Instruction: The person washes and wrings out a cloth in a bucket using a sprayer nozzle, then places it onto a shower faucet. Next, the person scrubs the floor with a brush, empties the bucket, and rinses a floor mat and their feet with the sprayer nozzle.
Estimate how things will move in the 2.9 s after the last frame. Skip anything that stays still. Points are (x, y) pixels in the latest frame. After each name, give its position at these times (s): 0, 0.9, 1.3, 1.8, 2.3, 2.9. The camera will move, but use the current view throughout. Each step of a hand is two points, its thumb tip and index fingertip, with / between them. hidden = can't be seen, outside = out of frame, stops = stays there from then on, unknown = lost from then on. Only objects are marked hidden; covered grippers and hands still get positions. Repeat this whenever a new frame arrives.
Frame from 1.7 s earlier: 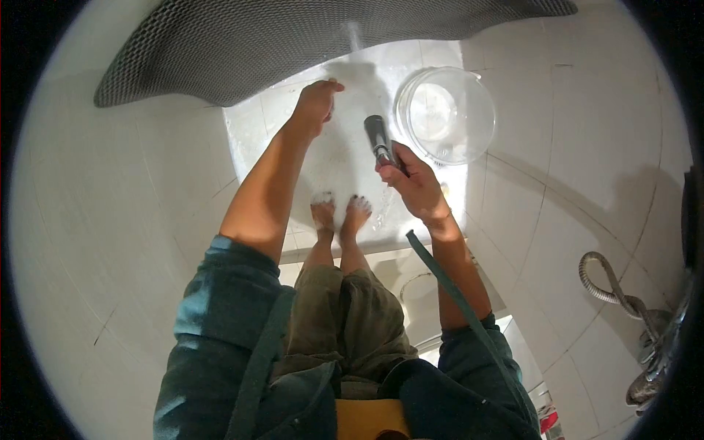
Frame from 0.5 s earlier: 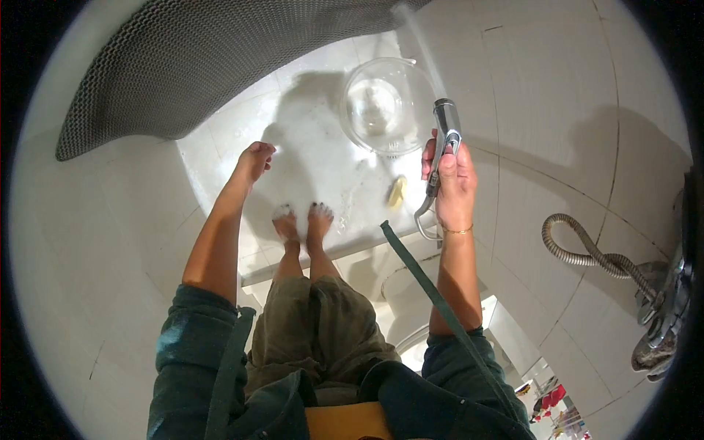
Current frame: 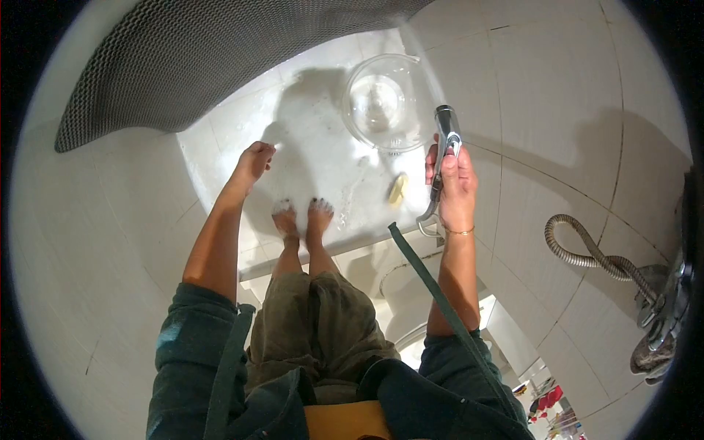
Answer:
chrome sprayer nozzle: (448, 134) (470, 153) (496, 125) (560, 133) (471, 226) (298, 257)
left hand: (272, 145)/(275, 149) (354, 68)/(356, 68) (418, 17)/(413, 18) outside (175, 62)/(175, 61) (140, 172)/(141, 169)
right hand: (448, 152)/(437, 140) (472, 172)/(454, 150) (505, 142)/(477, 124) (578, 159)/(534, 124) (515, 264)/(443, 206) (329, 297)/(284, 248)

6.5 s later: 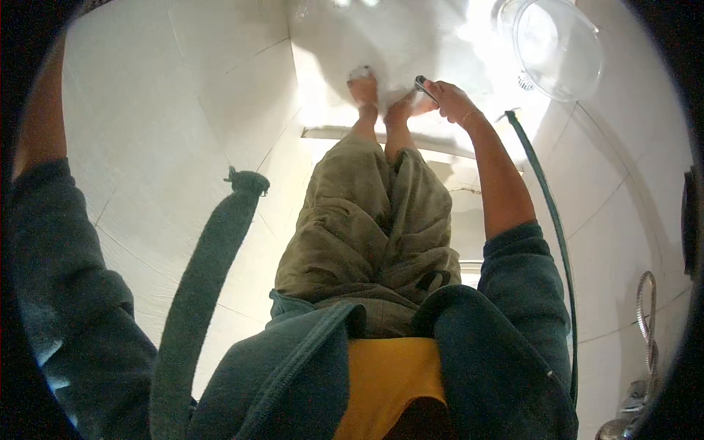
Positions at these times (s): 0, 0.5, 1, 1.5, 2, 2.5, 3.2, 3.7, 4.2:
chrome sprayer nozzle: hidden (406, 86) (345, 128) (381, 78) (385, 79) (507, 61) (541, 62) (571, 66) (512, 55)

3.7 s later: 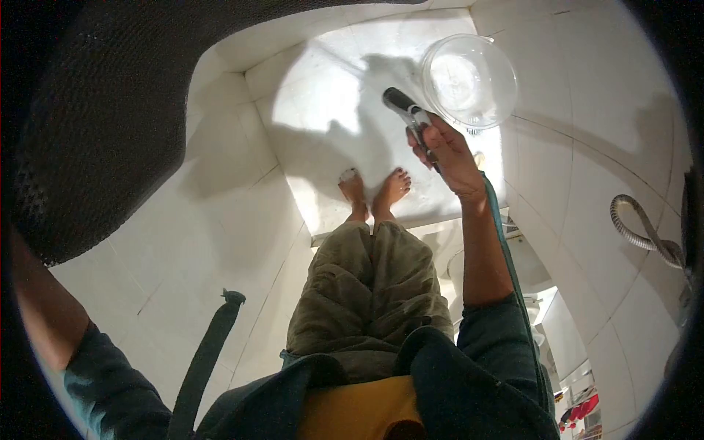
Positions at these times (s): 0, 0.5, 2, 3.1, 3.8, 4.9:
chrome sprayer nozzle: (410, 113) (374, 137) (319, 188) (325, 168) (348, 134) (355, 121)
gray textured floor mat: (119, 99) hidden hidden hidden (153, 100) (166, 98)
right hand: (423, 123)/(404, 116) (382, 154)/(381, 137) (327, 196)/(326, 180) (334, 177)/(338, 164) (348, 151)/(355, 138) (357, 132)/(364, 119)

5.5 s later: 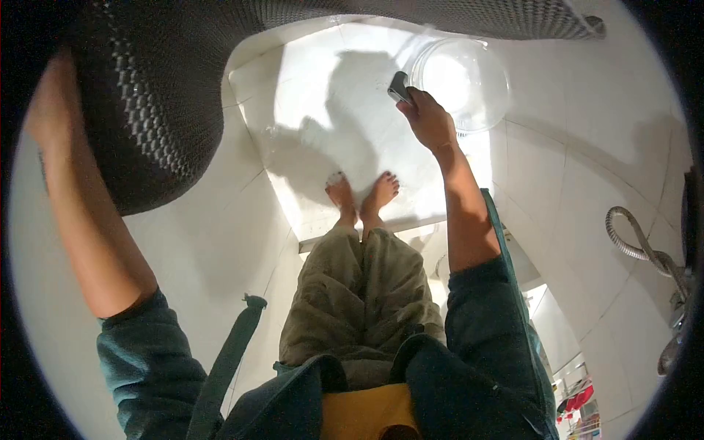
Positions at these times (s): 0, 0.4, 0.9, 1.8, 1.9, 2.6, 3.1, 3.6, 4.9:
chrome sprayer nozzle: (400, 89) (454, 88) (611, 135) (540, 153) (526, 156) (590, 137) (587, 131) (584, 126) (499, 118)
gray textured floor mat: (211, 53) (236, 35) (374, 35) (347, 85) (349, 84) (351, 84) (350, 84) (351, 84) (344, 90)
right hand: (401, 100)/(408, 89) (456, 103)/(461, 91) (627, 155)/(595, 128) (553, 160)/(533, 159) (544, 162)/(523, 158) (596, 147)/(575, 143) (591, 138)/(572, 133) (590, 136)/(570, 134) (518, 123)/(495, 129)

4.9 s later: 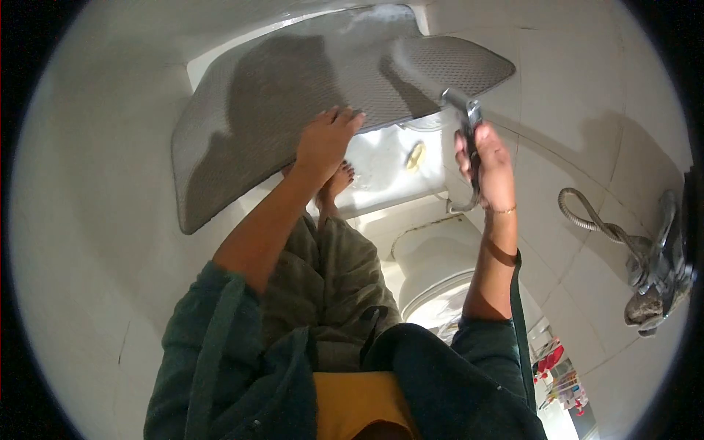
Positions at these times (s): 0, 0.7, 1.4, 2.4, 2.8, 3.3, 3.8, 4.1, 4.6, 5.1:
chrome sprayer nozzle: (470, 118) (456, 122) (462, 121) (360, 187) (316, 192) (329, 178) (367, 162) (384, 147) (335, 187) (315, 158)
gray textured floor mat: (319, 84) (310, 88) (313, 90) (297, 109) (295, 108) (306, 104) (308, 101) (309, 102) (312, 101) (317, 98)
left hand: (343, 128)/(360, 110) (345, 131)/(358, 113) (344, 134)/(358, 114) (349, 152)/(356, 130) (353, 154)/(360, 127) (354, 150)/(362, 129) (354, 152)/(360, 135) (349, 151)/(356, 135) (354, 150)/(361, 130) (356, 157)/(360, 132)
right hand: (487, 123)/(464, 127) (470, 129)/(446, 128) (477, 128)/(454, 120) (386, 183)/(358, 190) (339, 185)/(325, 205) (351, 187)/(330, 178) (379, 174)/(364, 157) (392, 162)/(382, 146) (354, 206)/(347, 177) (327, 179)/(330, 144)

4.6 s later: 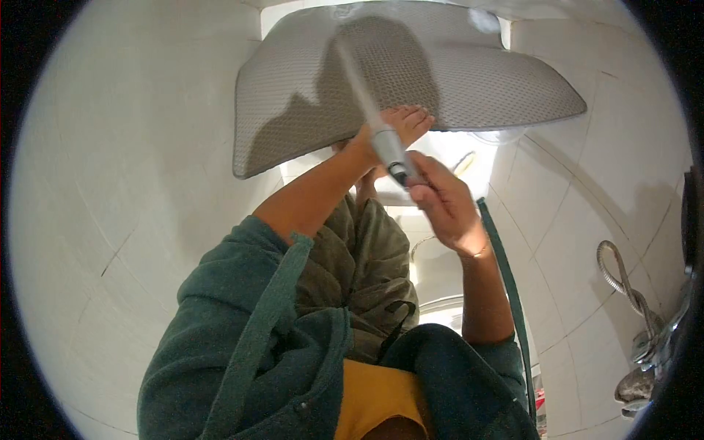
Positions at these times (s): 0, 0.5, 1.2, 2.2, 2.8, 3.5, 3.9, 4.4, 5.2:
chrome sprayer nozzle: (394, 159) (382, 122) (483, 126) (602, 191) (534, 186) (502, 161) (574, 171) (473, 150) (538, 176)
gray textured floor mat: (387, 73) (393, 71) (398, 68) (389, 63) (393, 69) (397, 70) (398, 68) (401, 68) (441, 4)
left hand: (416, 134)/(429, 116) (416, 142)/(427, 118) (412, 133)/(427, 116) (412, 135)/(429, 117) (408, 139)/(425, 121) (412, 135)/(431, 119) (408, 132)/(431, 116) (418, 131)/(430, 113) outside
right hand: (409, 184)/(408, 153) (389, 147)/(401, 114) (476, 153)/(491, 127) (601, 224)/(576, 172) (563, 235)/(516, 166) (501, 193)/(500, 153) (569, 184)/(560, 158) (475, 173)/(475, 145) (531, 199)/(533, 172)

